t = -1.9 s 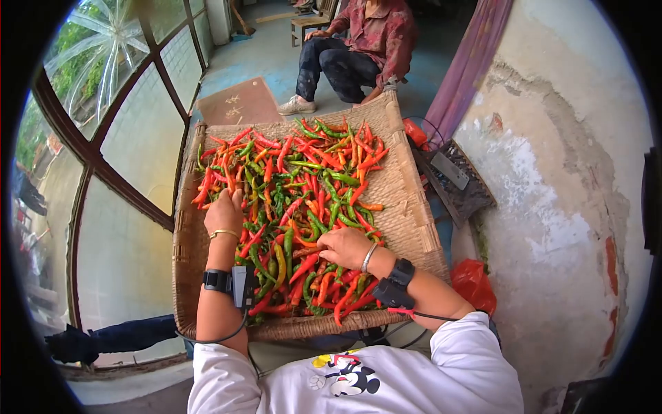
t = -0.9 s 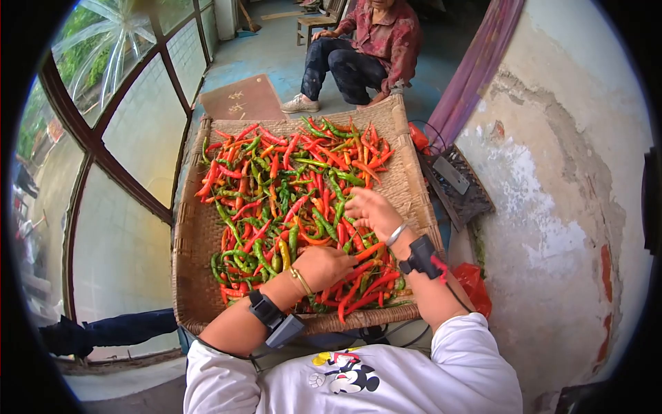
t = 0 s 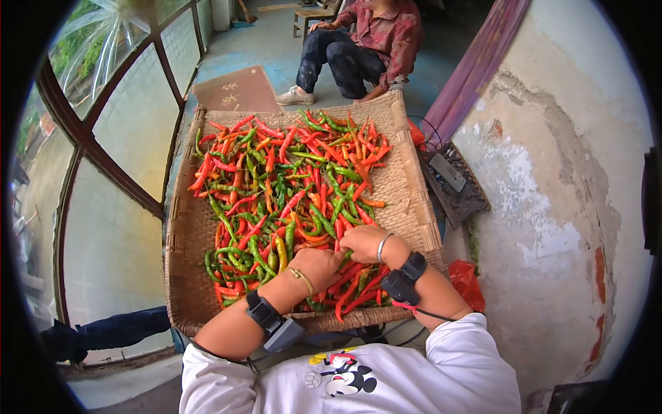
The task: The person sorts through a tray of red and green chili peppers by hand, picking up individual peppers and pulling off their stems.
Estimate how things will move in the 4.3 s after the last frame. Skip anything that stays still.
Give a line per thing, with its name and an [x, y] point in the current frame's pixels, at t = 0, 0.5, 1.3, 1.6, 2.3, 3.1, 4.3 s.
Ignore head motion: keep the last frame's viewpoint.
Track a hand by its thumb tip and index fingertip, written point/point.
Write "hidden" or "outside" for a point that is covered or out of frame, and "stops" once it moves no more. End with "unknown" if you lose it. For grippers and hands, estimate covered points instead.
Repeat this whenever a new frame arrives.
light green chili pepper: hidden [333, 232] [349, 208] [356, 201] [376, 186] stops
orange-red chili pepper: hidden hidden [355, 260] [355, 260] [355, 260] [357, 251] [374, 197]
left hand: [339, 275]/[334, 260] [336, 236]/[332, 226] [346, 244]/[343, 248] [344, 248]/[342, 245] [333, 273]/[329, 264] [347, 264]/[340, 265] [334, 243]/[333, 232]
right hand: [357, 254]/[347, 250] [349, 246]/[346, 237] [342, 226]/[342, 229] [355, 207]/[353, 219] [363, 251]/[361, 243] [371, 244]/[369, 243] [358, 216]/[359, 221]

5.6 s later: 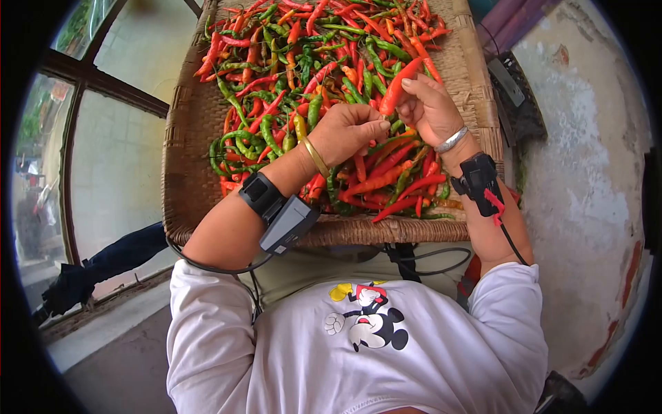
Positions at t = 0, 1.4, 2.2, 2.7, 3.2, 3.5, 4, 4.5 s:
thick red chili pepper: [397, 86] [434, 54] stops
red chili pepper: hidden hidden [383, 101] [412, 42] stops
long green chili pepper: hidden hidden hidden hidden [364, 80] [384, 83] [377, 81] [387, 97]
left hand: [385, 125]/[384, 132] [362, 130]/[361, 124] [383, 139]/[374, 133] [374, 131]/[378, 127] [355, 94]/[363, 88] [387, 135]/[386, 134] [382, 132]/[377, 137] [388, 150]/[379, 137]
right hand: [407, 79]/[399, 86] [367, 112]/[371, 108] [385, 100]/[377, 96] [400, 87]/[389, 88] [379, 102]/[368, 108] [392, 88]/[378, 102] [388, 93]/[377, 98] [405, 107]/[406, 117]

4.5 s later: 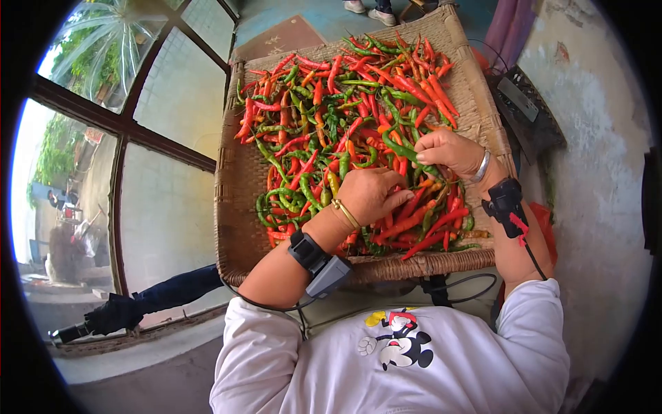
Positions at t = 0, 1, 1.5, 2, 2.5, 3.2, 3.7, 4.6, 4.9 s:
curved orange chili pepper: hidden [382, 141] [408, 133] [405, 139] [420, 99] stops
slender red chili pepper: hidden hidden hidden hidden hidden [395, 175] [397, 180] [403, 128] [422, 114]
left hand: [408, 196]/[399, 185] [373, 155]/[371, 130] [389, 159]/[395, 155] [393, 164]/[398, 181] [401, 191]/[399, 179] [390, 180]/[390, 173] [387, 178]/[388, 171] [390, 169]/[397, 165] [394, 180]/[391, 168]
right hand: [417, 156]/[420, 164] [401, 134]/[387, 130] [430, 102]/[423, 107] [405, 125]/[396, 130] [437, 80]/[423, 83] [394, 164]/[396, 157] [410, 167]/[402, 162] [404, 129]/[398, 145] [422, 105]/[421, 121]

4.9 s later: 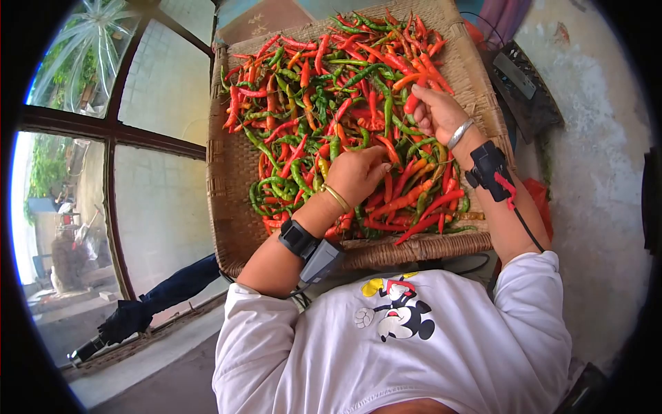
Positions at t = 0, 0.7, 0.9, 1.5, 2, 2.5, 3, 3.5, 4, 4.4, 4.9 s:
green chili pepper: [389, 112] [382, 117] [380, 119] [374, 124] [398, 109] hidden hidden hidden hidden hidden hidden
small green chili pepper: hidden hidden hidden hidden hidden hidden [373, 123] [383, 139] [385, 92] [385, 56] [385, 56]
left hand: [387, 166]/[384, 153] [385, 171]/[382, 162] [384, 170]/[382, 162] [384, 152]/[384, 148] [384, 157]/[380, 138] [381, 164]/[381, 154] [364, 140]/[360, 130] [384, 161]/[381, 160] [382, 155]/[384, 147] [404, 197]/[427, 181] [409, 207]/[416, 182]
right hand: [415, 86]/[414, 103] [396, 119]/[393, 116] [397, 127]/[392, 123] [374, 111]/[372, 118] [399, 89]/[397, 101] [360, 85]/[367, 84] [370, 111]/[372, 111] [380, 122]/[374, 125] [402, 76]/[401, 61] [356, 121]/[358, 121] [349, 111]/[345, 119]

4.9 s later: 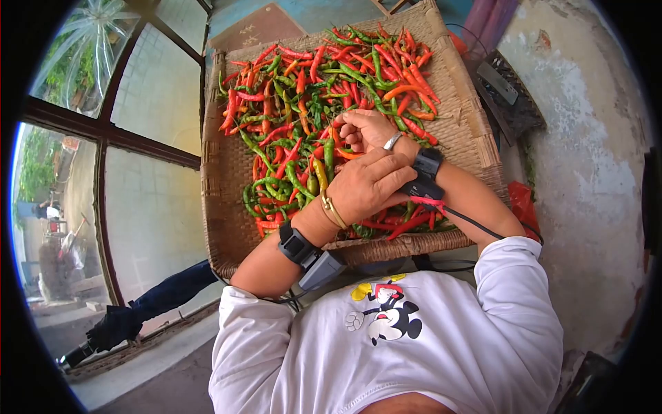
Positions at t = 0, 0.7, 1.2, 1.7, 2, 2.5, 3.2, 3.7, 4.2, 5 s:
bent orange chili pepper: hidden [383, 151] [383, 151] [394, 132] [389, 126] [410, 69] [410, 69] [410, 69] [410, 69] hidden
thin green chili pepper: hidden hidden hidden hidden hidden hidden [391, 175] [391, 175] [392, 162] [393, 151]
left hand: [405, 199]/[411, 174] [379, 168]/[380, 160] [381, 171]/[378, 163] [386, 164]/[384, 150] [378, 150]/[386, 144] [393, 194]/[385, 184] [376, 151]/[384, 152] [372, 156]/[377, 151] [380, 167]/[377, 163] [360, 148]/[359, 167]
right hand: [345, 114]/[341, 122] [393, 160]/[392, 152] [392, 169]/[393, 164] [415, 103]/[400, 110] [415, 99]/[403, 106] [395, 136]/[388, 133] [401, 124]/[391, 129] [401, 120]/[398, 121] [391, 171]/[392, 161] [414, 110]/[412, 125]

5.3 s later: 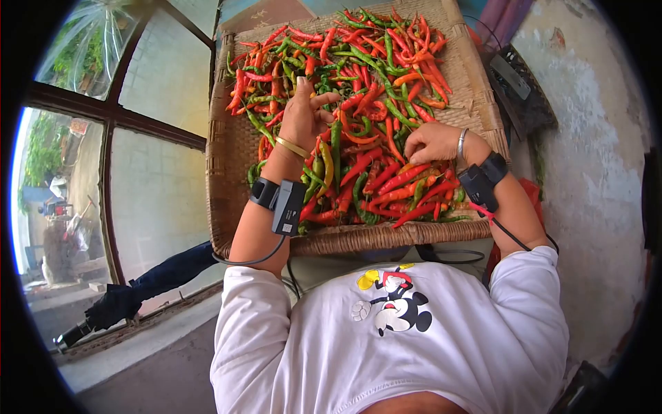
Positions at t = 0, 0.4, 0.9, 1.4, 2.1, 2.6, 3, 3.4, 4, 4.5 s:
tapered red chili pepper: [384, 176] [394, 182] [404, 131] [389, 103] [323, 55] stops
long red chili pepper: hidden hidden hidden [378, 178] [378, 178] [402, 106] [399, 109] [359, 67] hidden hidden
yellow-orange chili pepper: hidden hidden [408, 169] [408, 169] [408, 169] [408, 169] [408, 169] [408, 169] [397, 161] [399, 115]
left hand: [306, 78]/[320, 86] [386, 151]/[386, 146] [390, 143]/[392, 151] [381, 124]/[388, 120] [311, 76]/[309, 64] [383, 130]/[389, 139] [391, 147]/[390, 144] [355, 104]/[360, 102] [374, 140]/[378, 135] [397, 151]/[396, 153]
right hand: [414, 164]/[412, 158] [408, 175]/[405, 164] [416, 108]/[405, 124] [378, 146]/[377, 157] [395, 173]/[396, 163] [389, 130]/[385, 127] [394, 116]/[393, 132] [398, 119]/[403, 133] [412, 158]/[408, 153] [396, 118]/[391, 121]

